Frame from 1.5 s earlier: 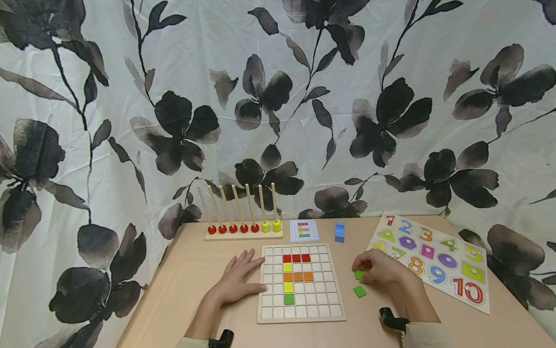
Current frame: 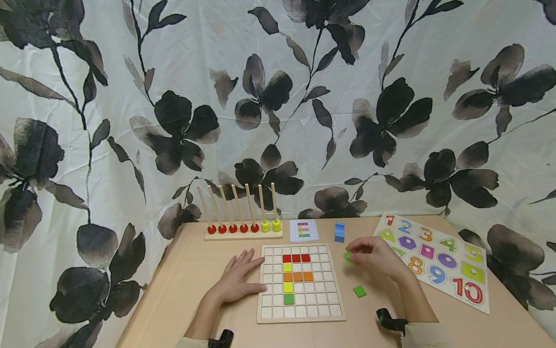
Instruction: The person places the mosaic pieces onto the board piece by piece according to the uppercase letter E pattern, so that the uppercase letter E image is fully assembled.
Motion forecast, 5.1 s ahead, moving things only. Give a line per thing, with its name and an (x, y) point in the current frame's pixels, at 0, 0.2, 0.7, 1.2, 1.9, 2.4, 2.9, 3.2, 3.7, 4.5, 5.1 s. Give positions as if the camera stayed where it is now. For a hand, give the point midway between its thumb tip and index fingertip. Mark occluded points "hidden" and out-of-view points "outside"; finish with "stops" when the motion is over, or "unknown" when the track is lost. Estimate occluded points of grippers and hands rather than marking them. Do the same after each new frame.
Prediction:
green square mosaic tile: (348, 256) (342, 253) (330, 256) (319, 263) (306, 283) (302, 296) stops
right hand: (347, 256) (343, 254) (331, 257) (319, 266) (304, 287) (301, 300) (300, 304) (300, 303) (299, 303) (324, 272) (345, 278)

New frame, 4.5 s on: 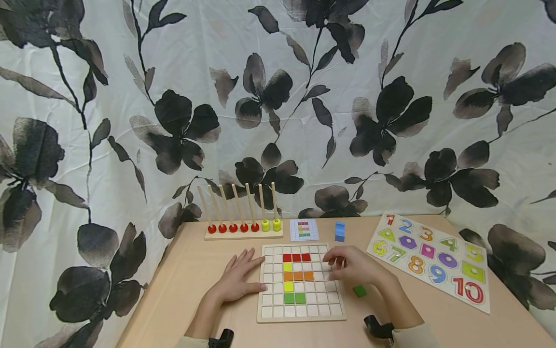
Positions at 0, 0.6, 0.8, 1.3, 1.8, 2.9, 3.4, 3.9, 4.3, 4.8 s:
green square mosaic tile: (360, 291) (360, 291) (360, 291) (359, 290) (359, 290) (358, 288) (357, 286) (352, 275) (335, 257) (317, 268)
right hand: (325, 271) (346, 277) (353, 286) (358, 293) (357, 294) (355, 291) (355, 290) (349, 276) (334, 257) (317, 271)

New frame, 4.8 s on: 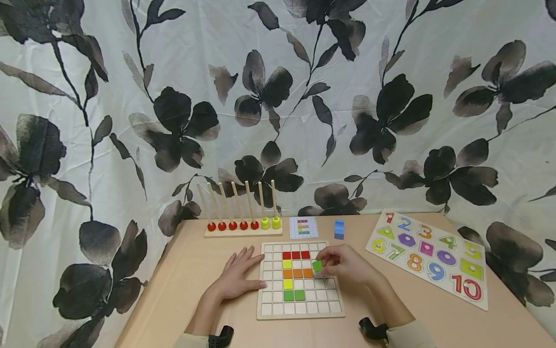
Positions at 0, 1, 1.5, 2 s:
green square mosaic tile: (317, 266) (312, 290) (311, 293) hidden
right hand: (317, 269) (311, 295) (311, 298) unknown

